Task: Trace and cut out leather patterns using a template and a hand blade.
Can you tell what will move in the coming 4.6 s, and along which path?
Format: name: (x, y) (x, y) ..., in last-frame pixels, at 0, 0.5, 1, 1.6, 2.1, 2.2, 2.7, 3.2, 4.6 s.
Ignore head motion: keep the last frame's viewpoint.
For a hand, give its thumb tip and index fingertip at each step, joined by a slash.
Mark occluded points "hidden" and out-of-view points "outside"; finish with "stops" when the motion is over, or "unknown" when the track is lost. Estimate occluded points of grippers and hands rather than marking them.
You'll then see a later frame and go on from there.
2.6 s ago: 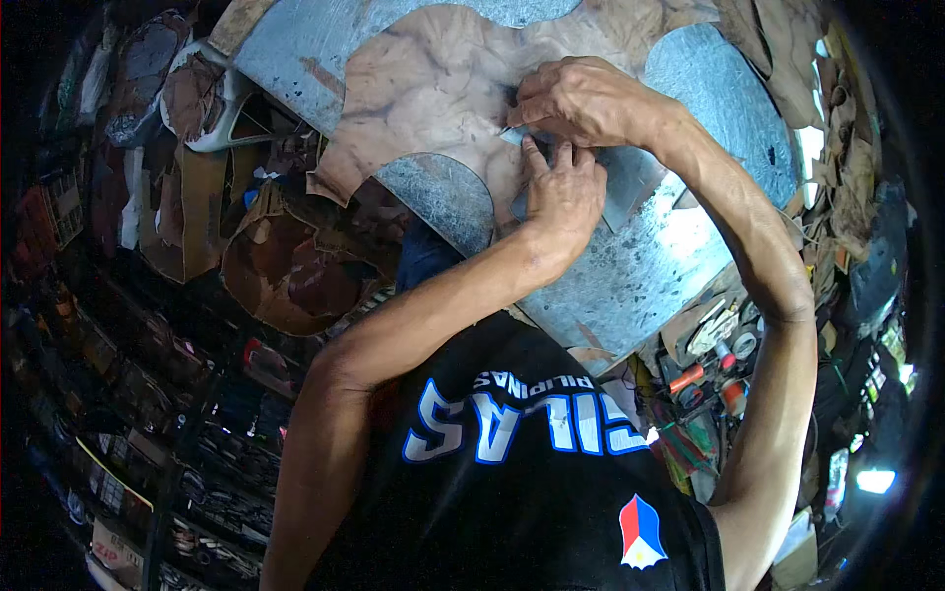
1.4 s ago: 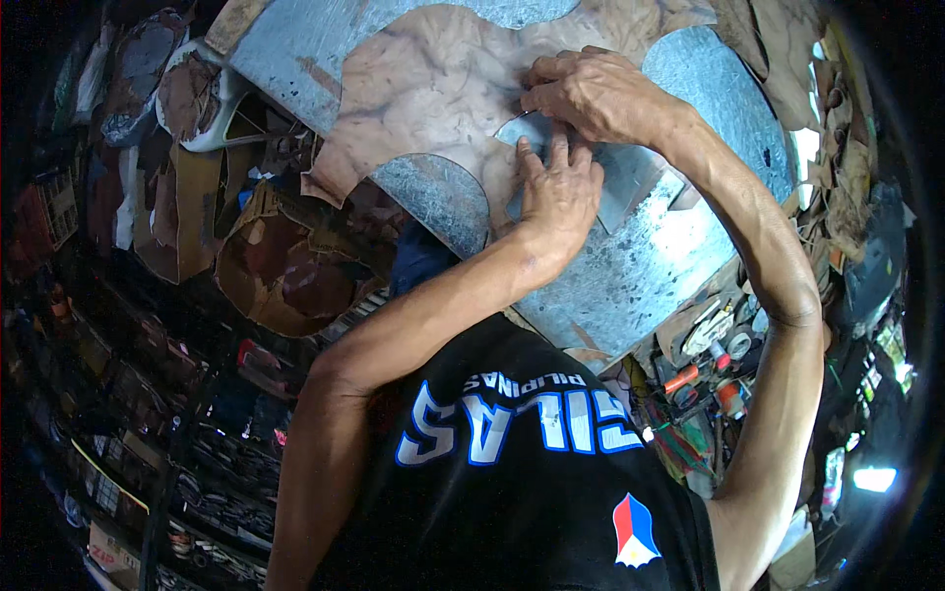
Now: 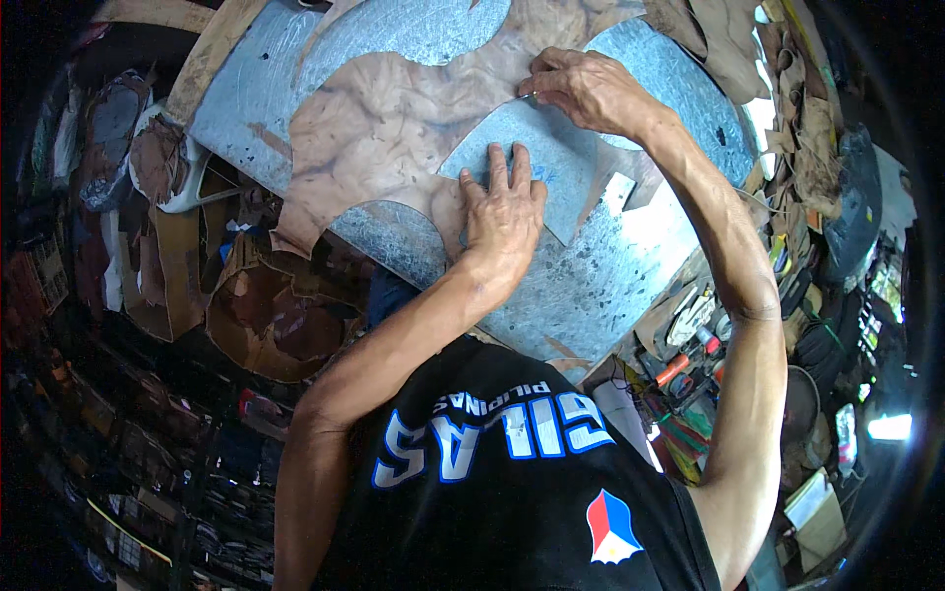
hand blade with brass collar: (529, 96) (528, 94) (541, 94) (553, 98) (560, 98) (564, 100) (575, 108) (599, 143) (629, 169)
small leather offcut: (628, 165) (628, 165) (628, 165) (628, 165) (628, 165) (628, 165) (628, 165) (628, 165) (665, 175)
left hand: (517, 213)/(522, 187) (542, 225)/(526, 178) (542, 227)/(543, 168) (539, 230)/(543, 168) (540, 230)/(543, 168) (540, 229)/(545, 168) (541, 228)/(547, 168) (538, 227)/(547, 167) (533, 222)/(540, 162)
right hand: (543, 96)/(526, 86) (540, 97)/(525, 82) (558, 95)/(544, 81) (567, 102)/(554, 88) (576, 103)/(560, 88) (579, 106)/(564, 91) (591, 117)/(579, 103) (604, 150)/(600, 137) (627, 176)/(640, 156)

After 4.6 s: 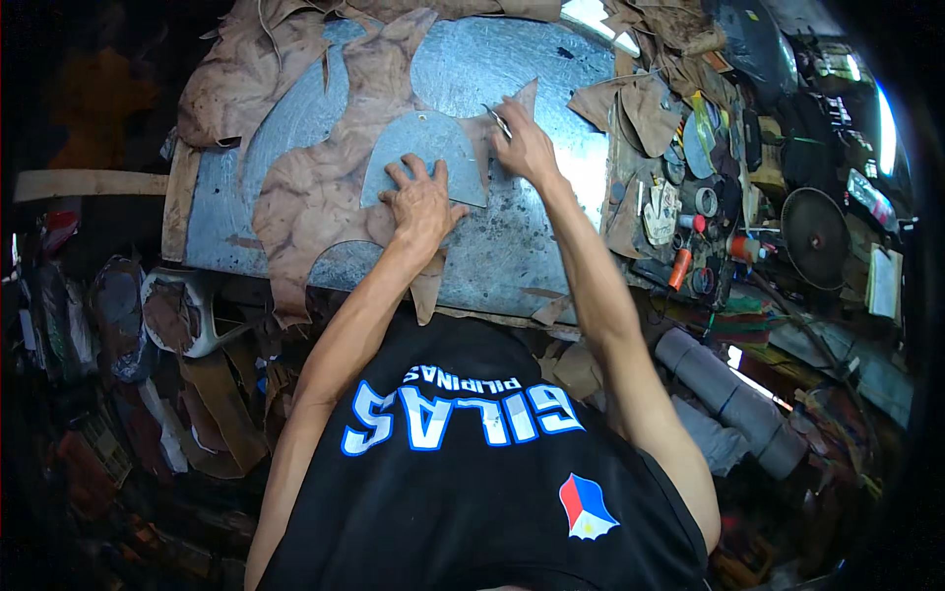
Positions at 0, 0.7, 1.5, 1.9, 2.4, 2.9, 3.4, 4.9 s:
blue-grey mushroom-shaped template: (422, 160) (422, 160) (431, 167) (549, 240) (543, 246) stops
hand blade with brass collar: (501, 124) (590, 352) (509, 193) (610, 271) (557, 152) (462, 108) (585, 212) (653, 182)
tan leather hide with curved cutouts: (317, 192) (317, 192) (317, 192) (317, 192) (317, 192) (317, 192) (332, 165) (310, 190)
mushroom-shaped leather cutout: hidden hidden hidden (418, 169) (418, 169) (417, 169) (514, 169) (676, 122)
small leather offcut: (521, 106) (542, 360) hidden hidden hidden hidden hidden hidden
pointed leather offcut: (425, 288) (425, 288) (425, 288) (425, 288) (425, 288) (425, 288) (413, 267) (421, 278)
left hand: (459, 209)/(436, 163) (402, 231)/(377, 179) (394, 234)/(373, 179) (408, 236)/(380, 186) (407, 238)/(369, 197) (354, 177)/(327, 153) (342, 186)/(317, 162) (332, 188)/(307, 162)
right hand: (502, 130)/(503, 109) (573, 351)/(583, 337) (483, 186)/(493, 186) (590, 269)/(594, 273) (541, 158)/(536, 148) (455, 117)/(465, 121) (572, 210)/(570, 217) (673, 165)/(676, 165)

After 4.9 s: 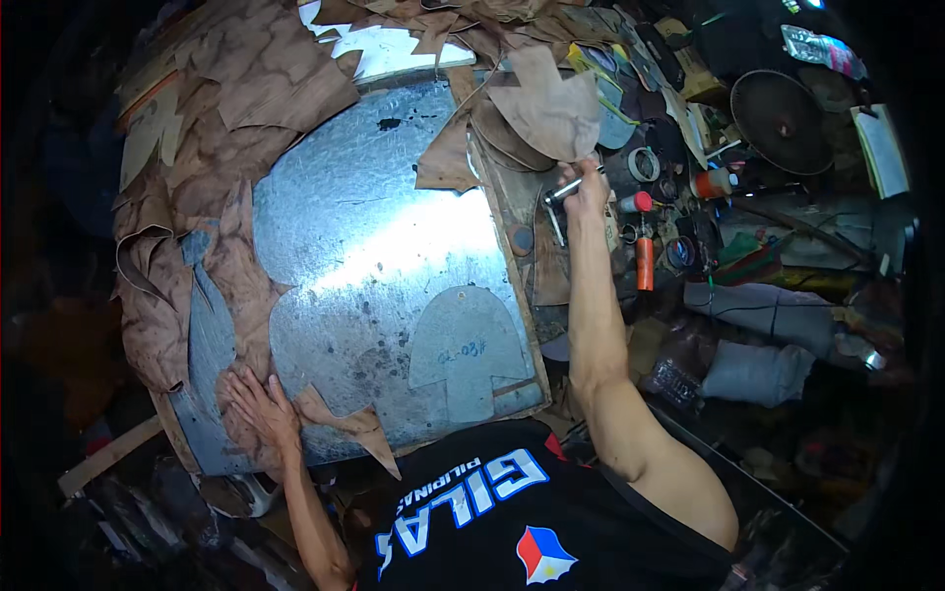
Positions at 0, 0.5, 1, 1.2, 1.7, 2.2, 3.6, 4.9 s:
hand blade with brass collar: (565, 189) (546, 202) (454, 348) (383, 365) (309, 404) (311, 400) (558, 444) (470, 363)
tan leather hide with curved cutouts: (248, 340) (248, 340) (248, 340) (248, 340) (248, 340) (248, 340) (273, 356) outside
mushroom-shaped leather cutout: (554, 106) (521, 121) (513, 121) stops
pointed leather offcut: (359, 427) (359, 427) (359, 427) (359, 427) (359, 427) (359, 427) (532, 455) hidden
left hand: (270, 380)/(241, 368) (267, 381)/(239, 369) (342, 384)/(305, 365) (368, 418)/(338, 393) (298, 390)/(292, 373) (306, 389)/(309, 379) (269, 347)/(268, 340) outside
right hand: (578, 156)/(581, 153) (551, 168)/(551, 166) (431, 305)/(427, 305) (377, 374)/(368, 350) (320, 413)/(307, 397) (324, 413)/(321, 403) (545, 444)/(552, 432) (452, 365)/(452, 349)

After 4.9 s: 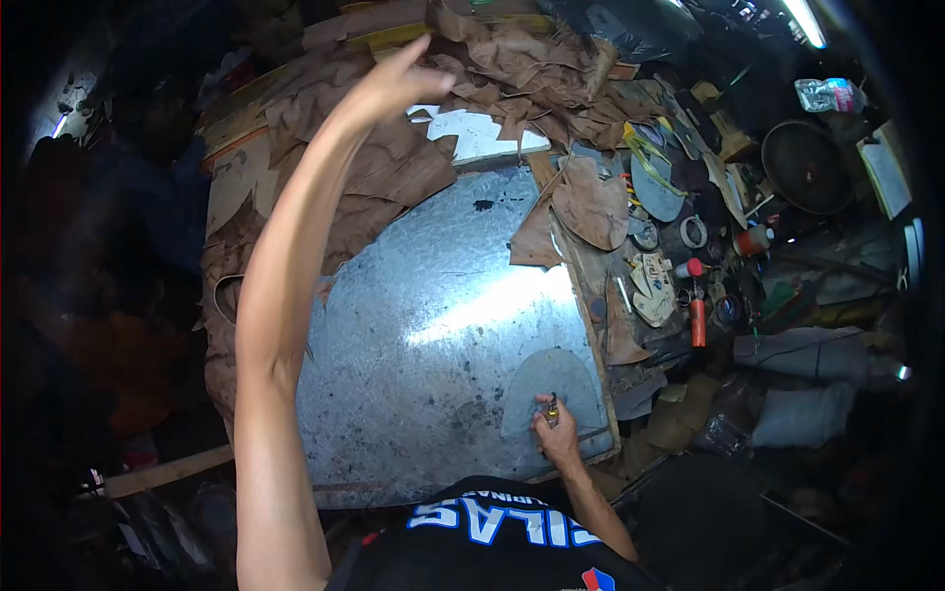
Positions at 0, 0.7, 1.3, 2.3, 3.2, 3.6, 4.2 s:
hand blade with brass collar: (552, 414) (573, 384) (573, 378) (568, 387) (504, 438) (489, 466) (557, 466)
jagged tan leather hide with narrow waist: (224, 318) (251, 347) (244, 342) (275, 322) (394, 411) (384, 399) (407, 404)
left hand: (442, 83)/(427, 49) (244, 401)/(246, 402) (218, 371)/(215, 361) (240, 328)/(251, 289) (368, 425)/(370, 423) (391, 399)/(392, 390) (386, 381)/(389, 372)
right hand: (536, 416)/(536, 402) (558, 386)/(556, 374) (560, 380)/(559, 367) (552, 390)/(551, 375) (481, 440)/(485, 426) (474, 474)/(470, 436) (549, 480)/(549, 451)

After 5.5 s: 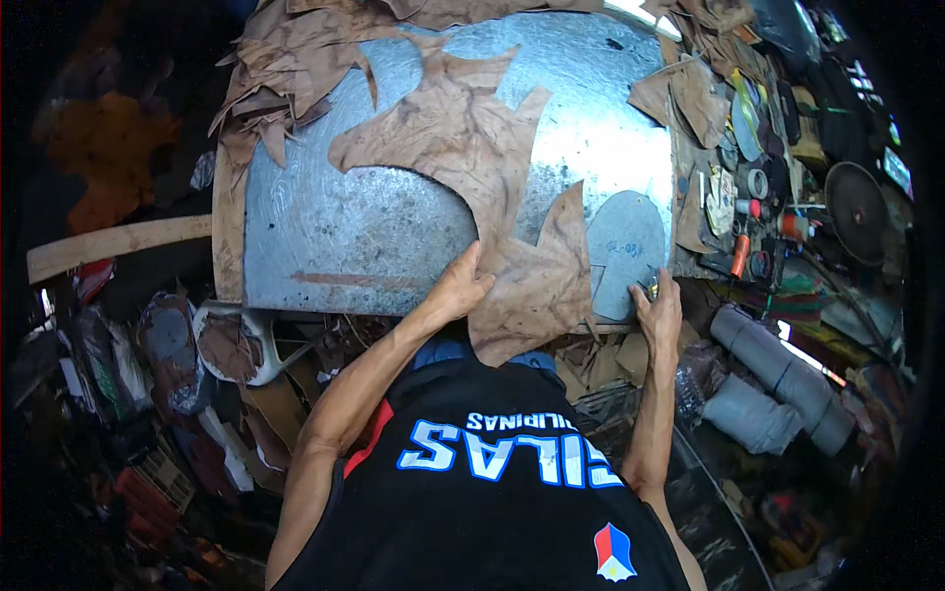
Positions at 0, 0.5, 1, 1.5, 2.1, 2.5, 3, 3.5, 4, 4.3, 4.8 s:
blue-grey mushroom-shaped template: (625, 248) (625, 248) (625, 248) (625, 248) (625, 248) (642, 266) (460, 201) (429, 194) (438, 204) (435, 202) (433, 198)
hand blade with brass collar: (653, 293) (669, 289) (670, 279) (650, 269) (653, 253) (707, 285) (553, 175) (518, 169) (522, 178) (516, 172) (515, 171)
jagged tan leather hide with narrow waist: (487, 177) (445, 213) (437, 207) (420, 199) (435, 270) stops
left hand: (487, 273)/(486, 243) (382, 345)/(379, 330) (435, 261)/(404, 227) (516, 179)/(491, 135) (577, 283)/(575, 232) (607, 260)/(592, 214) (420, 238)/(414, 219) (410, 257)/(375, 230) (428, 274)/(405, 251) (421, 269)/(401, 247) (415, 265)/(397, 244)
right hand: (642, 287)/(663, 270) (651, 289)/(670, 267) (654, 284)/(671, 262) (631, 267)/(657, 252) (639, 251)/(656, 245) (686, 277)/(687, 267) (539, 189)/(531, 172) (512, 177)/(501, 155) (519, 184)/(505, 168) (514, 181)/(501, 165) (511, 180)/(498, 164)

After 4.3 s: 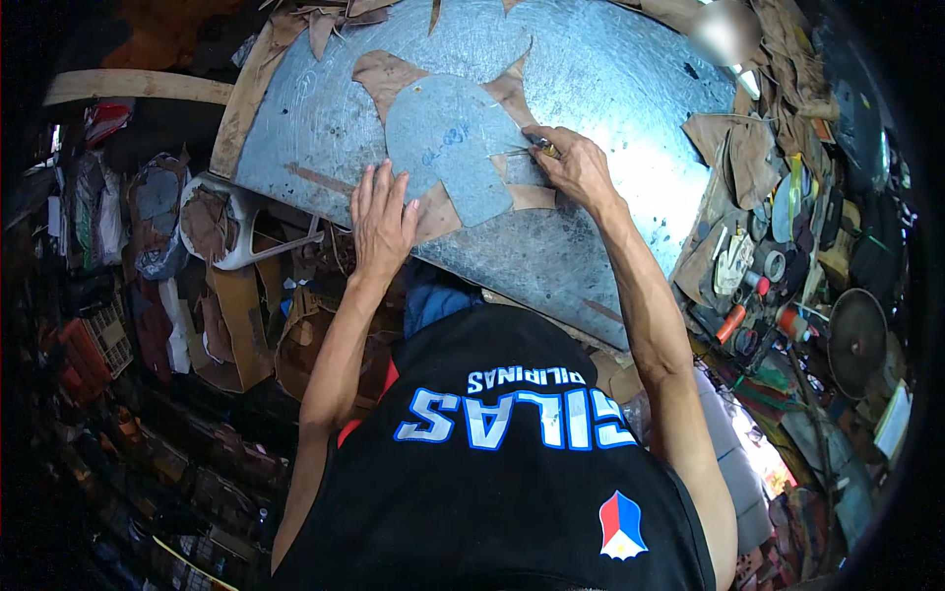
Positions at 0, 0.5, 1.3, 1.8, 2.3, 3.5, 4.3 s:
blue-grey mushroom-shaped template: (452, 142) (452, 138) (454, 142) (449, 127) (571, 137) (458, 170) (452, 175)
hand blade with brass collar: (543, 145) (543, 144) (551, 155) (546, 149) (661, 192) (539, 214) (532, 205)
left hand: (414, 203)/(402, 174) (409, 196)/(400, 170) (408, 189)/(402, 169) (389, 130)/(371, 100) (457, 36)/(467, 3) (407, 234)/(388, 176) (410, 249)/(387, 195)
right hand: (538, 152)/(531, 133) (536, 151)/(529, 130) (541, 155)/(532, 133) (539, 150)/(533, 126) (622, 174)/(619, 176) (522, 211)/(536, 190) (520, 204)/(533, 186)

